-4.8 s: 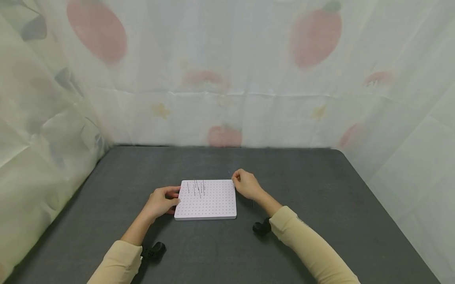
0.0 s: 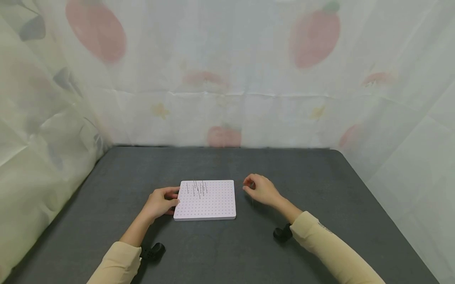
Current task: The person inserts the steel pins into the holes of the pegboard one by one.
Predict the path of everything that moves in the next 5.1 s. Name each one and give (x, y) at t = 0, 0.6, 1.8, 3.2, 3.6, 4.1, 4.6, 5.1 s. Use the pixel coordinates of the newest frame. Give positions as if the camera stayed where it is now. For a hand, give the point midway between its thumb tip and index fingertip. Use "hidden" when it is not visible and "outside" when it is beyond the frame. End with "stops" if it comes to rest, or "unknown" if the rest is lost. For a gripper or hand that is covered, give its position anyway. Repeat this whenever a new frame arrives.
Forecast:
thin steel pin: hidden hidden hidden (251, 192) (251, 193) (251, 193) (244, 185) (231, 181)
right hand: (239, 188) (247, 196) (247, 197) (249, 195) (249, 195) (250, 193) (241, 185) (228, 182)

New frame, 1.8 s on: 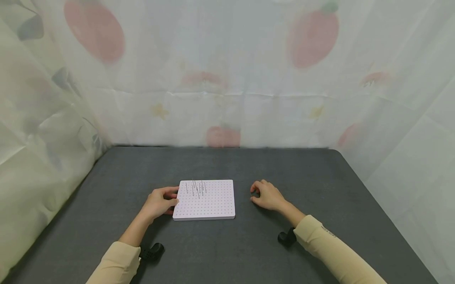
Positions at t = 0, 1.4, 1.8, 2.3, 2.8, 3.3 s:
thin steel pin: hidden (250, 192) (250, 193) (250, 192) (244, 184) (230, 181)
right hand: (247, 197) (249, 195) (249, 195) (249, 193) (240, 185) (227, 182)

